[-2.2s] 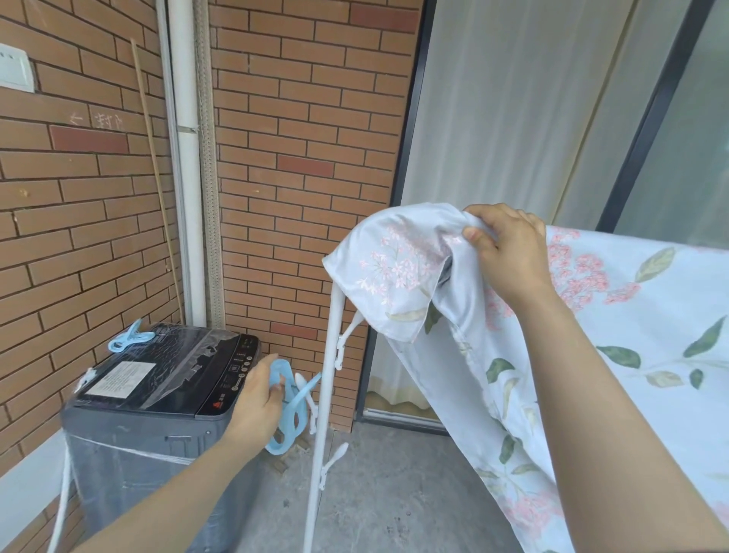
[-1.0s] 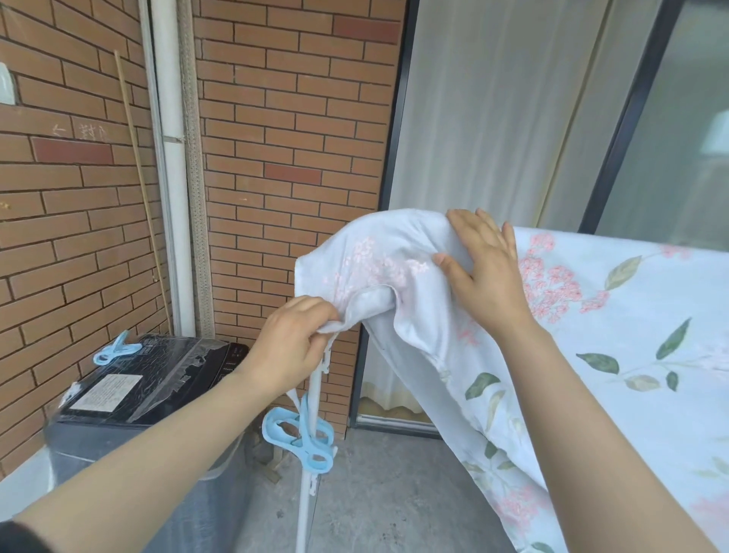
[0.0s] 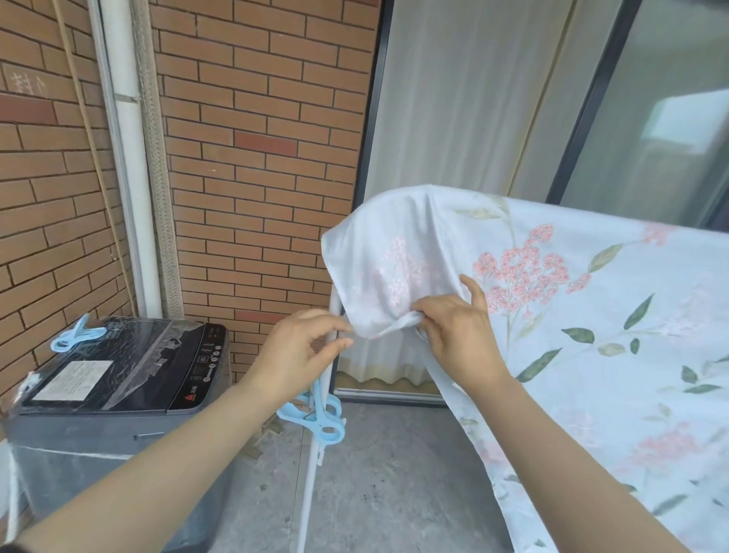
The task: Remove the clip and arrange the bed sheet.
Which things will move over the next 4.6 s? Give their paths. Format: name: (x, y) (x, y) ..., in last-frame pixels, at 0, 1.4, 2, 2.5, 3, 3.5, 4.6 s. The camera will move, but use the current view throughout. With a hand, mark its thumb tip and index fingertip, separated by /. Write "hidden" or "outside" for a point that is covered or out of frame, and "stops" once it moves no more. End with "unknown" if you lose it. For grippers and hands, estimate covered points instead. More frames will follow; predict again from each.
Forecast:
white floral bed sheet: (552, 342) (612, 349) (616, 353) (594, 347) (580, 343) (613, 348) (534, 310)
left hand: (351, 336)/(351, 332) (428, 242)/(416, 278) (400, 257)/(384, 284) (389, 326)/(364, 347) (369, 323)/(383, 320) (435, 268)/(439, 255) (361, 199)/(372, 203)
right hand: (426, 315)/(416, 312) (475, 393)/(459, 393) (442, 285)/(438, 266) (389, 222)/(425, 255) (445, 294)/(462, 301) (474, 354)/(487, 361) (444, 235)/(484, 224)

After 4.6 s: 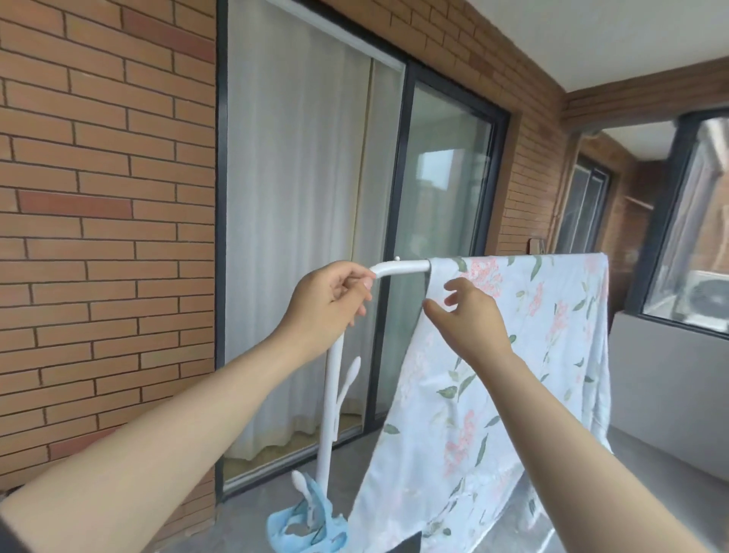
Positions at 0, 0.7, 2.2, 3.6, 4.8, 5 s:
white floral bed sheet: (518, 342) (453, 353) (404, 378) (384, 361) (414, 424) (412, 419)
left hand: (362, 280)/(372, 282) (389, 245)/(399, 248) (382, 255)/(385, 258) (345, 213)/(348, 222) (367, 332)/(370, 328) (352, 312)/(349, 324)
right hand: (427, 296)/(447, 280) (454, 276)/(447, 280) (406, 274)/(412, 283) (414, 238)/(414, 266) (416, 358)/(431, 394) (426, 363)/(437, 398)

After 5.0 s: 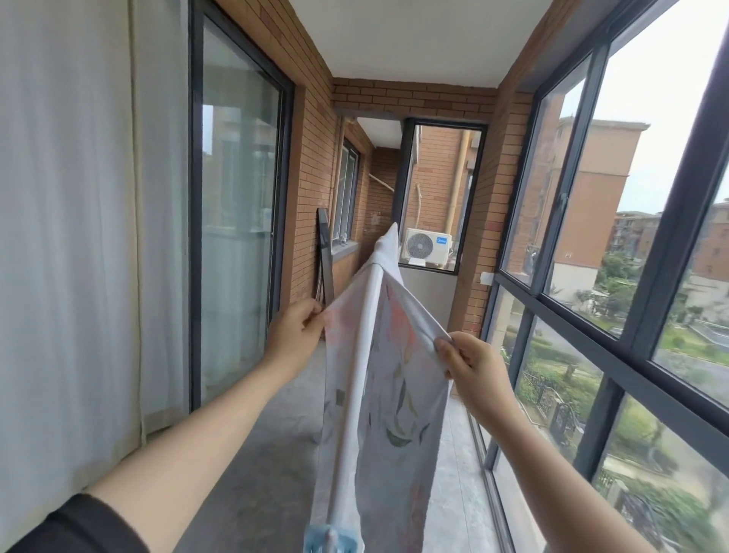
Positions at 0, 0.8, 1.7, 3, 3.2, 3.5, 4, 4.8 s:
white floral bed sheet: (393, 393) (385, 414) (371, 411) (339, 409) (339, 409) (339, 409) (339, 409) (327, 521)
left hand: (329, 315)/(329, 328) (351, 285)/(353, 287) (305, 323)/(304, 328) (263, 495)/(267, 492) outside outside outside outside
right hand: (440, 342)/(456, 365) (417, 398)/(433, 423) (407, 407)/(422, 420) (386, 521)/(389, 513) outside outside outside outside

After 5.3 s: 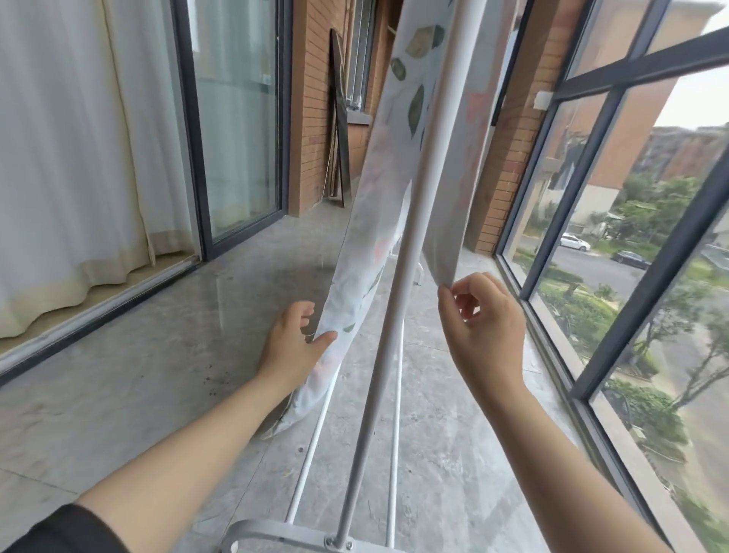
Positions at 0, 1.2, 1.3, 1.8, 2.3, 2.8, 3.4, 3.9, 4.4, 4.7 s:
white floral bed sheet: (387, 171) (372, 245) (371, 255) (364, 273) (367, 297) (416, 316) (386, 324) (392, 318) (381, 287) (373, 280)
left hand: (332, 332)/(314, 307) (330, 371)/(309, 392) (329, 379)/(311, 402) (327, 414)/(320, 421) (323, 471)/(298, 504) (334, 500)/(333, 521) (342, 507)/(339, 531) (337, 476)/(319, 509) (326, 457)/(332, 463) (315, 448)/(319, 457)
right hand: (448, 291)/(454, 304) (424, 441)/(431, 458) (423, 456)/(431, 473) (403, 518)/(412, 528) (396, 522)/(406, 541) (408, 544)/outside (363, 527)/(378, 551) (374, 496)/(388, 521) (398, 399)/(415, 385) (396, 356)/(418, 346)

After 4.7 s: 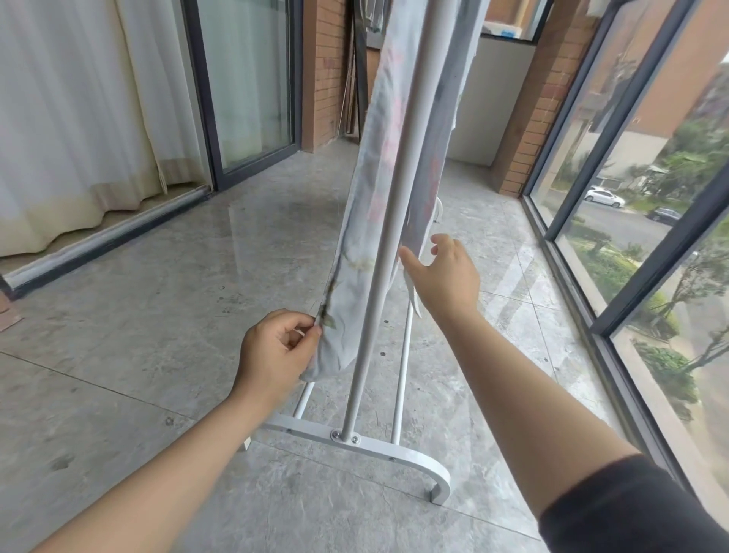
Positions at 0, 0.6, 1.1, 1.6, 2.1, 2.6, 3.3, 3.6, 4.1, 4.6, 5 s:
white floral bed sheet: (385, 165) (443, 178) (414, 164) (388, 163) (406, 161) (419, 170) (417, 176) (414, 190) (403, 192) (393, 209) (394, 209)
left hand: (315, 328)/(320, 335) (334, 349)/(333, 362) (358, 347)/(356, 362) (348, 335)/(353, 332) (373, 358)/(378, 339) (351, 336)/(355, 334) (372, 325)/(369, 331) (367, 348)/(365, 353) (347, 373)/(346, 372) (343, 383)/(344, 392) (352, 383)/(351, 392)
right hand: (407, 244)/(432, 239) (468, 318)/(487, 348) (412, 323)/(414, 356) (401, 307)/(387, 337) (396, 298)/(383, 327) (404, 357)/(396, 349) (386, 387)/(399, 406) (383, 424)/(389, 435) (373, 402)/(376, 421) (371, 442)/(367, 434) (365, 401)/(360, 399)

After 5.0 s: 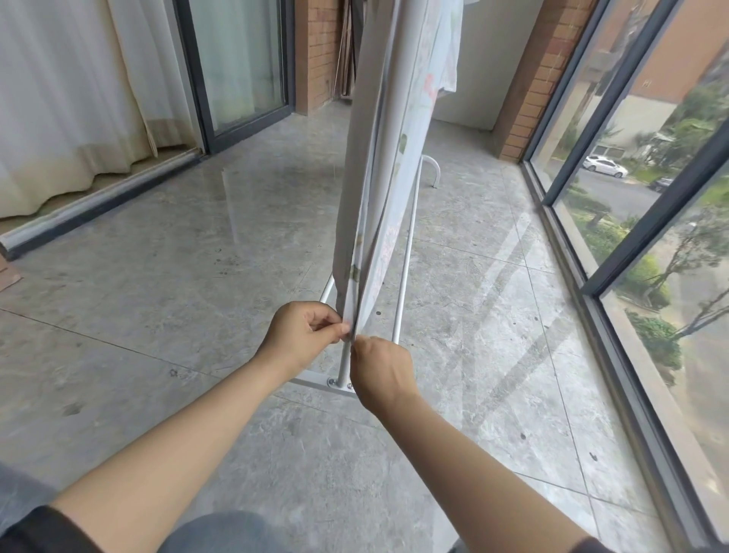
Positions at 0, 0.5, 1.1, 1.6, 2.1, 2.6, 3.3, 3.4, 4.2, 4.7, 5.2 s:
white floral bed sheet: (387, 154) (392, 154) (392, 161) (396, 150) (399, 125) (403, 121) (404, 129) (407, 128) outside outside outside
left hand: (347, 325)/(346, 333) (360, 320)/(361, 319) (353, 313)/(355, 320) (353, 319)/(357, 327) (352, 316)/(346, 330) (348, 299)/(345, 303) (331, 201)/(341, 212) (329, 195)/(340, 203) unknown
right hand: (359, 343)/(355, 342) (360, 331)/(357, 338) (379, 304)/(377, 314) (357, 254)/(380, 288) (369, 241)/(391, 264) (373, 254)/(399, 280) (378, 226)/(412, 249) (379, 225)/(411, 248) outside unknown

